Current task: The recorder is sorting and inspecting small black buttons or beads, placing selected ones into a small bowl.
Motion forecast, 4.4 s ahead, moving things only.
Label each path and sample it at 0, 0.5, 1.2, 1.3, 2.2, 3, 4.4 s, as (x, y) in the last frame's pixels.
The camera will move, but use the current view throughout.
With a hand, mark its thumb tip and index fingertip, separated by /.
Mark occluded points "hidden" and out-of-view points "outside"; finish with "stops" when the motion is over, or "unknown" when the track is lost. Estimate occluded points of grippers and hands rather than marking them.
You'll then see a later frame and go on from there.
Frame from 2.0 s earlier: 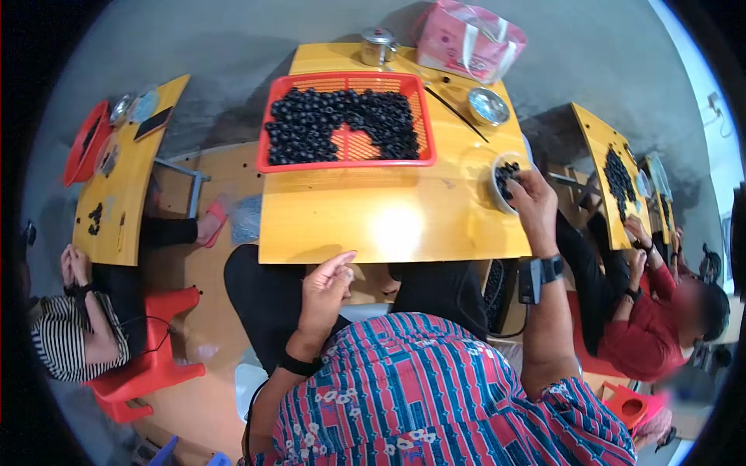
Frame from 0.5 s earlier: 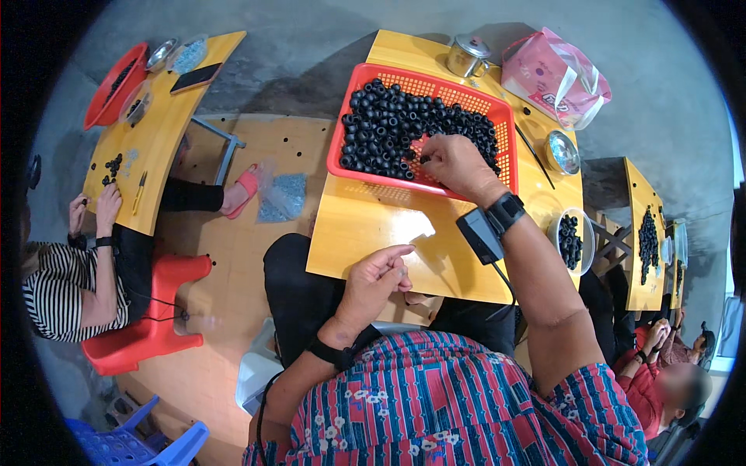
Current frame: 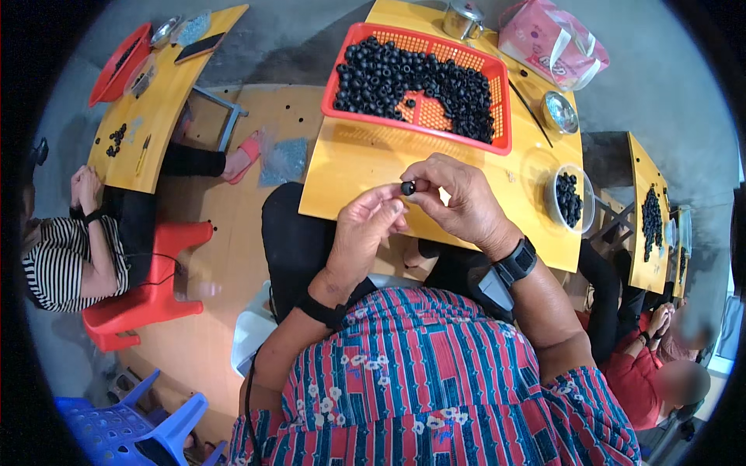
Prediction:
black plastic bead: (408, 188) (404, 220) (389, 209) (390, 209) (386, 207) (411, 209) (402, 209)
left hand: (394, 203)/(401, 189) (394, 223)/(405, 216) (387, 211)/(394, 207) (389, 211)/(395, 208) (384, 210)/(389, 205) (407, 212)/(415, 206) (399, 212)/(407, 206)
right hand: (417, 198)/(413, 180) (413, 232)/(408, 216) (509, 184)/(514, 172) (515, 187)/(521, 175) (517, 192)/(514, 190) (454, 202)/(453, 196) (476, 130)/(469, 123)

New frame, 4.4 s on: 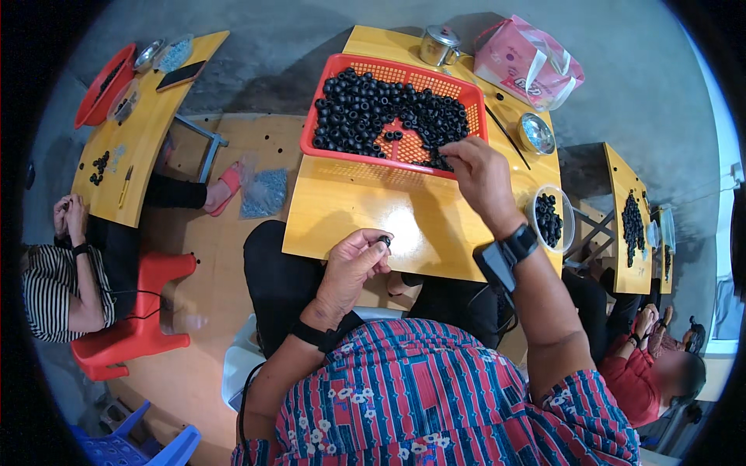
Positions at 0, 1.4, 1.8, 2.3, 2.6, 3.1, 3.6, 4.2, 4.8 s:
black plastic bead: (384, 241) (387, 250) (387, 281) (403, 316) (409, 316) (406, 319) (402, 321) stops
small black plastic insert: hidden hidden (434, 240) (440, 310) (443, 317) (423, 323) (414, 324) (411, 318) (407, 316)
left hand: (381, 245)/(388, 238) (384, 256)/(390, 247) (382, 287)/(391, 276) (399, 323)/(409, 310) (402, 322)/(414, 308) (399, 326)/(407, 310) (395, 330)/(402, 313) (397, 323)/(401, 310) (395, 320)/(399, 309)
right hand: (454, 159)/(447, 153) (431, 140)/(432, 136) (444, 242)/(436, 234) (449, 312)/(443, 302) (453, 318)/(443, 309) (435, 322)/(424, 315) (425, 321)/(414, 316) (420, 317)/(411, 311) (417, 314)/(409, 307)

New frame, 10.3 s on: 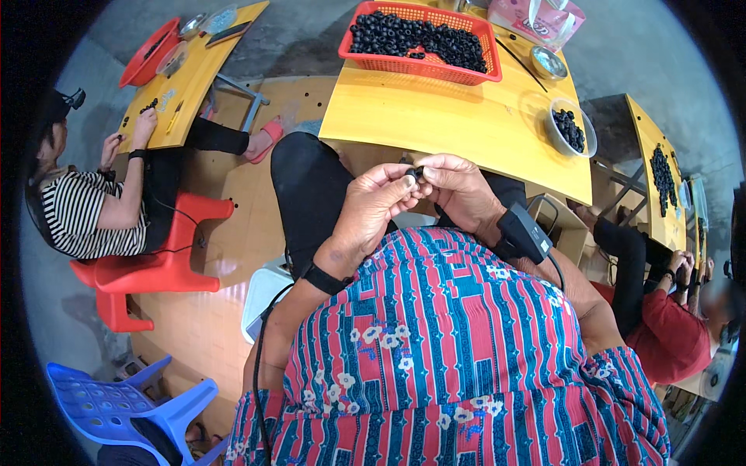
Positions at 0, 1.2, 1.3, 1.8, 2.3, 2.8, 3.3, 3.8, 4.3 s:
left hand: (407, 178)/(414, 172) (415, 183)/(415, 172) (414, 184)/(414, 173) (409, 186)/(410, 175) (420, 184)/(418, 160) (422, 188)/(423, 161) (420, 185)/(423, 154) (429, 192)/(426, 155) (425, 184)/(424, 154)
right hand: (430, 171)/(418, 165) (429, 168)/(424, 189) (429, 169)/(423, 189) (425, 168)/(421, 190) (420, 179)/(405, 183) (420, 185)/(409, 179) (424, 192)/(417, 180) (424, 191)/(416, 179) (430, 181)/(418, 180)

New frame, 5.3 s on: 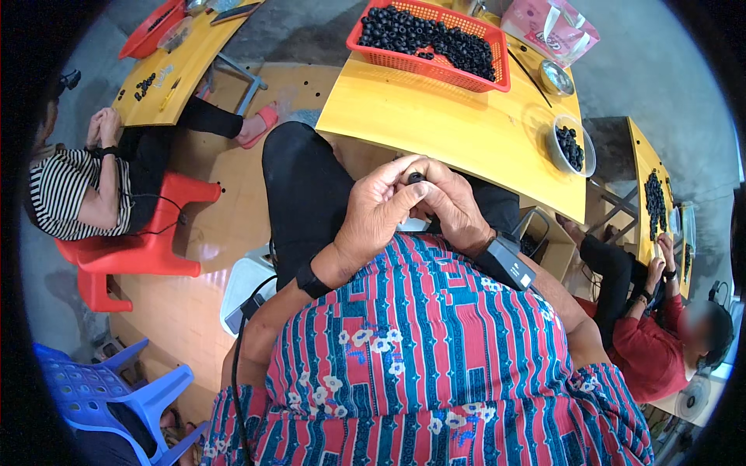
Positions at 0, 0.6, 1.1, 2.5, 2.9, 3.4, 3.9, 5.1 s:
black plastic bead: (416, 178) (416, 181) (438, 169) hidden hidden hidden hidden hidden
small black plastic insert: (416, 177) (416, 180) (438, 167) hidden hidden hidden hidden hidden
black plastic bead: (429, 56) (429, 56) (429, 56) (429, 56) (433, 64) (444, 57) (448, 127) (421, 180)
left hand: (423, 185)/(426, 157) (424, 188)/(428, 164) (416, 178)/(420, 152) (413, 190)/(425, 172) (415, 186)/(424, 173) (414, 191)/(425, 176) (417, 152)/(431, 150) (414, 174)/(420, 178)
right hand: (424, 182)/(409, 184) (422, 188)/(408, 183) (441, 180)/(430, 164) (462, 66)/(455, 60) (441, 72)/(433, 63) (449, 65)/(445, 59) (449, 139)/(439, 129) (526, 140)/(527, 141)

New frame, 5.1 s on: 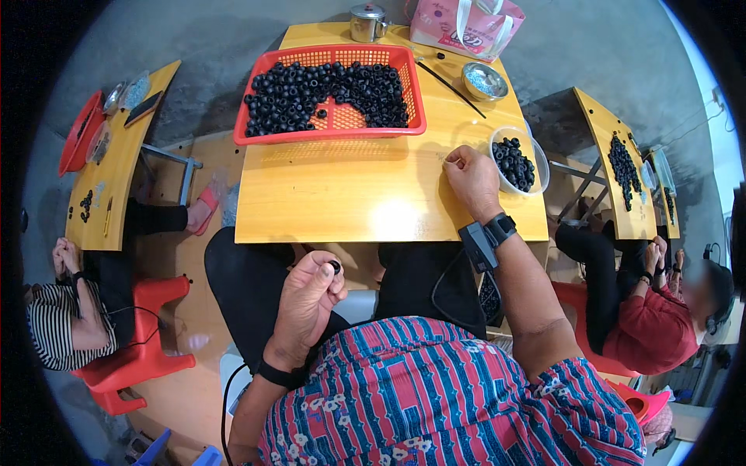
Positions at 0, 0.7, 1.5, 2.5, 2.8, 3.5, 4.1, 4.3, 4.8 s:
black plastic bead: (333, 268) (338, 269) (339, 259) (340, 271) (333, 267) (324, 258) stops
right hand: (451, 163)/(454, 163) (450, 167)/(451, 166) (396, 214)/(394, 206) (357, 265)/(348, 257) (350, 264)/(335, 255) (393, 109)/(386, 105) (357, 102)/(348, 98) (361, 102)/(351, 96) (364, 109)/(350, 107)

